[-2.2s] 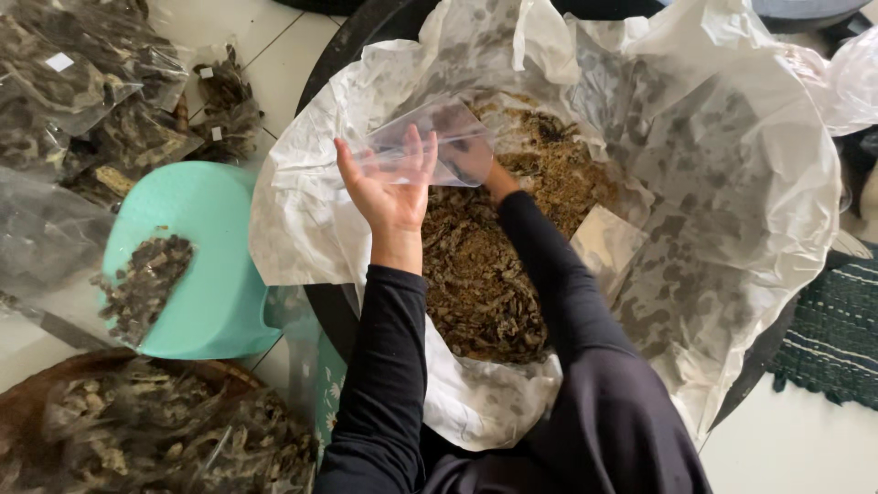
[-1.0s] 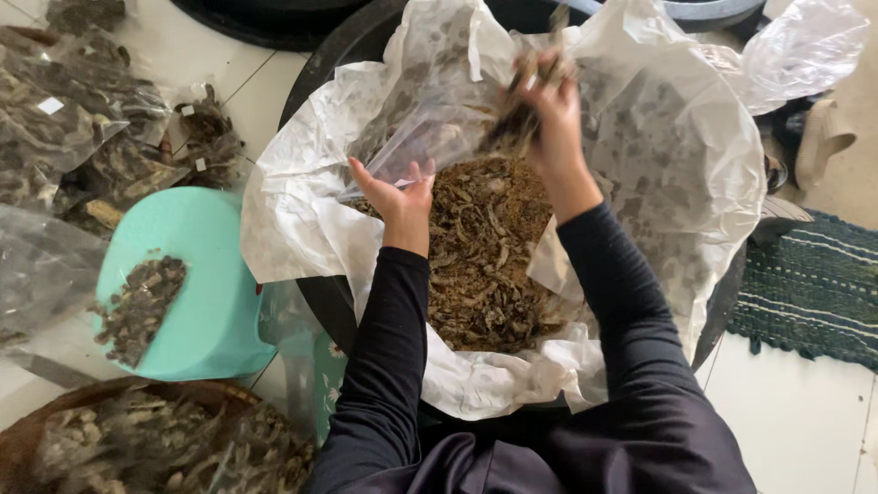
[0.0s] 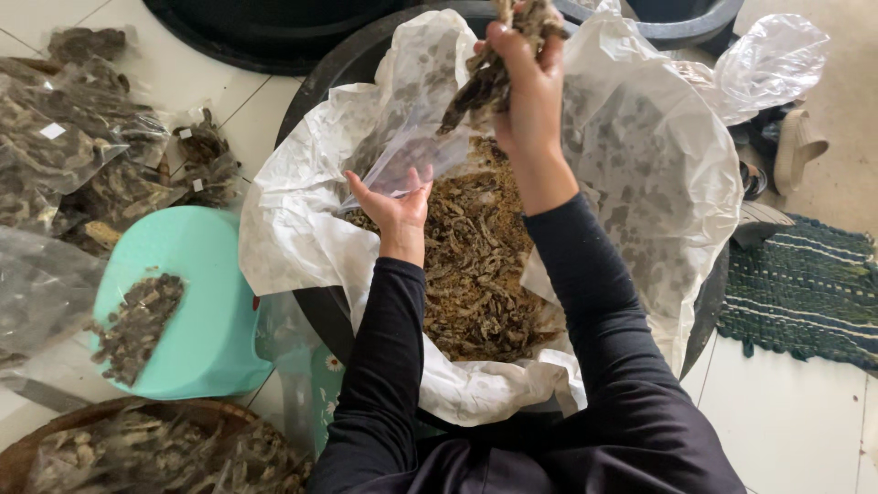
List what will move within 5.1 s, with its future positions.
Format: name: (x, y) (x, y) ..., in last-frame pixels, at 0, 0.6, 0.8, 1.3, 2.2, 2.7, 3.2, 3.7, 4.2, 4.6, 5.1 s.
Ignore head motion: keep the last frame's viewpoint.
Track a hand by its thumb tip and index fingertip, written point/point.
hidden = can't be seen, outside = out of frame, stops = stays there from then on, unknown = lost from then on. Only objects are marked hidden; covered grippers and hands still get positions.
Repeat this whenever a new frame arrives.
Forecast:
clear plastic bag: (412, 155) (413, 153) (409, 150) (399, 152) (397, 148) (402, 146) (393, 144) (412, 142) (411, 145) (424, 145) (419, 141)
handful of dried brown strips: (499, 66) (483, 79) (478, 74) (470, 103) (464, 122) (396, 149) (374, 150) (398, 155) (398, 160) (412, 164) (407, 161)
handful of dried brown strips: hidden hidden hidden hidden hidden hidden hidden hidden (537, 140) (476, 108) (491, 80)
left hand: (345, 173)/(371, 166) (347, 171)/(375, 166) (349, 169)/(382, 165) (332, 186)/(377, 175) (332, 180)/(372, 131) (349, 146)/(365, 128) (336, 151)/(351, 131) (359, 153)/(376, 145) (362, 158)/(380, 142) (377, 159)/(395, 144) (379, 154)/(398, 142)
right hand: (503, 36)/(521, 15) (483, 62)/(497, 41) (454, 76)/(476, 47) (463, 107)/(458, 89) (475, 134)/(474, 110) (455, 176)/(449, 162) (484, 133)/(472, 123) (430, 303)/(412, 269) (528, 146)/(520, 141) (475, 97)/(468, 92) (487, 80)/(487, 78)

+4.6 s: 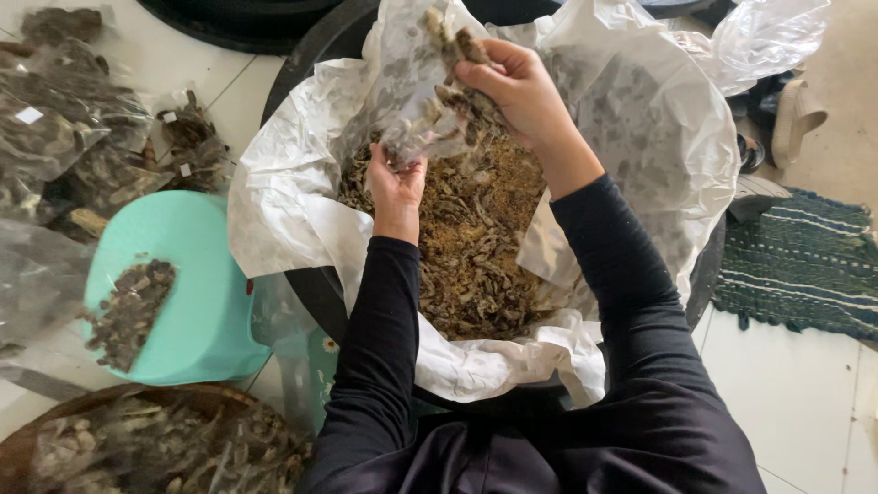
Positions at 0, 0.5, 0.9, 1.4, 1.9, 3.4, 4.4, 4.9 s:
clear plastic bag: (416, 123) (410, 120) (410, 117) (413, 116) (405, 112) (442, 141) (211, 250) outside
handful of dried brown strips: (466, 80) (481, 49) (428, 115) (441, 118) (411, 98) hidden hidden hidden
left hand: (368, 139)/(387, 123) (371, 134)/(389, 121) (354, 134)/(374, 118) (357, 134)/(374, 116) (359, 137)/(377, 117) (407, 129)/(425, 122) (225, 279)/(193, 254) outside
right hand: (465, 68)/(458, 63) (477, 50)/(477, 48) (465, 115)/(456, 89) (493, 105)/(484, 88) (457, 125)/(463, 84) (509, 170)/(510, 162) (516, 148)/(524, 120) (536, 150)/(534, 134)

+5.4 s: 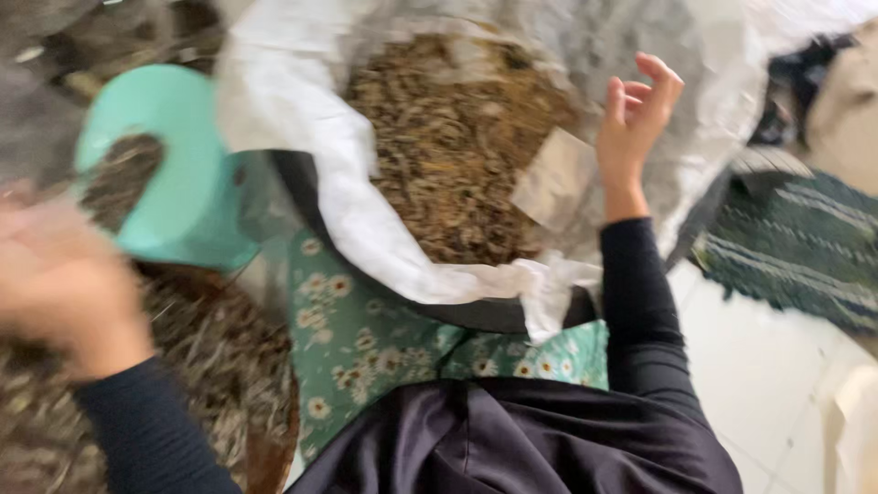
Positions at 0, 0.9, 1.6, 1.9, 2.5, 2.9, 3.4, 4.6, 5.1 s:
clear plastic bag: hidden (543, 180) (452, 60) (492, 58) (534, 23) (378, 39) (393, 49) (422, 44) (409, 41)
left hand: (72, 213)/(42, 191) (544, 207)/(545, 205) (504, 101)/(487, 87) (508, 119)/(499, 75) (502, 49)/(483, 27) (279, 25)/(283, 19) (299, 36)/(324, 32) (342, 41)/(377, 51) (344, 59)/(372, 48)
right hand: (614, 84)/(637, 62) (616, 90)/(637, 69) (513, 139)/(512, 93) (528, 133)/(533, 101) (526, 63)/(545, 13) (497, 22)/(486, 14) (415, 73)/(420, 69) (368, 179)/(368, 164) (538, 2)/outside

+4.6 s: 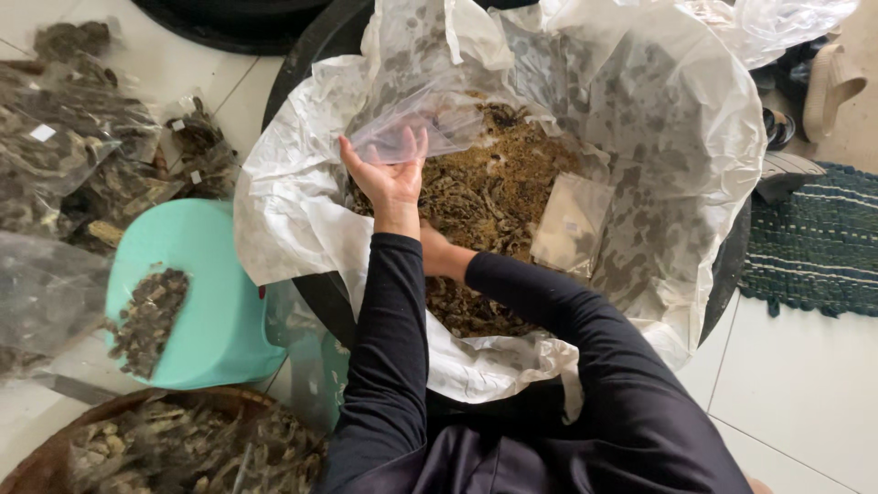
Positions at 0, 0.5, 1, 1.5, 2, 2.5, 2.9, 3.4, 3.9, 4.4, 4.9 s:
clear plastic bag: (414, 123) (401, 122) (404, 136) (405, 136) (405, 127) (374, 125) (376, 154) (395, 148) (394, 144) (387, 136) (390, 137)
handful of dried brown strips: hidden (528, 54) (477, 45) (455, 62) (459, 86) (388, 133) (383, 161) (402, 157) (398, 153) (395, 146) hidden
handful of dried brown strips: hidden hidden hidden hidden hidden hidden hidden hidden (447, 137) outside (430, 58)
left hand: (340, 138)/(371, 136) (343, 151)/(367, 134) (351, 153)/(389, 143) (349, 160)/(397, 154) (353, 149)/(383, 128) (316, 152)/(355, 112) (316, 173)/(364, 140) (327, 164)/(362, 134) (331, 173)/(355, 132) (333, 176)/(353, 137) (343, 184)/(358, 141)
right hand: (381, 256)/(379, 240) (524, 78)/(518, 39) (450, 74)/(444, 46) (432, 107)/(429, 63) (445, 112)/(431, 65) (476, 33)/(467, 19) (378, 108)/(390, 97) (393, 176)/(388, 159) (425, 154)/(419, 124) outside (403, 73)/(419, 40)

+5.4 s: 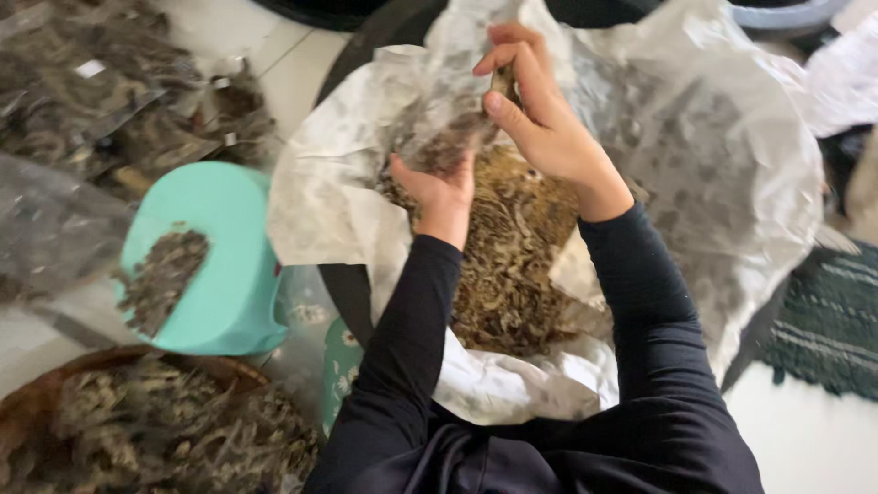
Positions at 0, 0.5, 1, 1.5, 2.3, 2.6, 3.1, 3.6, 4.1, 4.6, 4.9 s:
clear plastic bag: (442, 134) (502, 172) (525, 173) (508, 175) (508, 176) (496, 172) (501, 169) (498, 159) (488, 159) (488, 157) (498, 154)
handful of dried brown strips: (499, 91) (565, 161) hidden hidden hidden hidden hidden hidden hidden hidden hidden
dried pale strip: hidden hidden hidden hidden hidden (564, 178) (560, 169) (553, 169) (503, 153) hidden hidden
dried pale strip: hidden hidden hidden hidden hidden hidden hidden hidden hidden (608, 151) (577, 172)
left hand: (389, 151)/(422, 120) (454, 167)/(485, 154) (459, 150)/(488, 142) (466, 146)/(491, 145) (457, 156)/(489, 156) (461, 148)/(479, 151) (476, 154)/(494, 153) (457, 146)/(479, 137) (453, 143)/(475, 136) (460, 143)/(477, 135) (462, 144)/(487, 136)
right hand: (485, 105)/(485, 75) (557, 167)/(594, 152) (578, 192)/(585, 178) (537, 208)/(539, 185) (518, 249)/(539, 237) (565, 186)/(567, 190) (558, 180)/(577, 170) (569, 182)/(570, 172) (536, 211)/(549, 202) (622, 180)/(622, 173) (575, 204)/(584, 191)

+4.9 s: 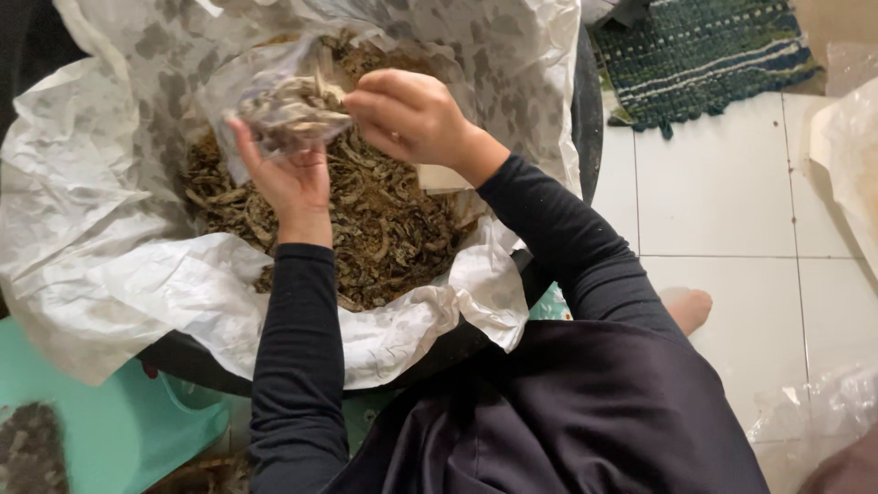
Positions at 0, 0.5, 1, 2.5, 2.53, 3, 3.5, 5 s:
clear plastic bag: (279, 110) (290, 110) (284, 111) outside outside hidden hidden hidden
clear plastic bag: hidden hidden hidden hidden hidden hidden (450, 133) (341, 81)
left hand: (229, 126)/(256, 98) (239, 122)/(283, 89) (243, 128)/(281, 93) outside outside outside (421, 173)/(426, 168) (346, 83)/(340, 97)
right hand: (354, 117)/(346, 100) (344, 97)/(351, 92) (346, 121)/(326, 88) (384, 96)/(365, 71) (385, 99)/(367, 74) (410, 44)/(394, 2) outside (403, 100)/(394, 84)

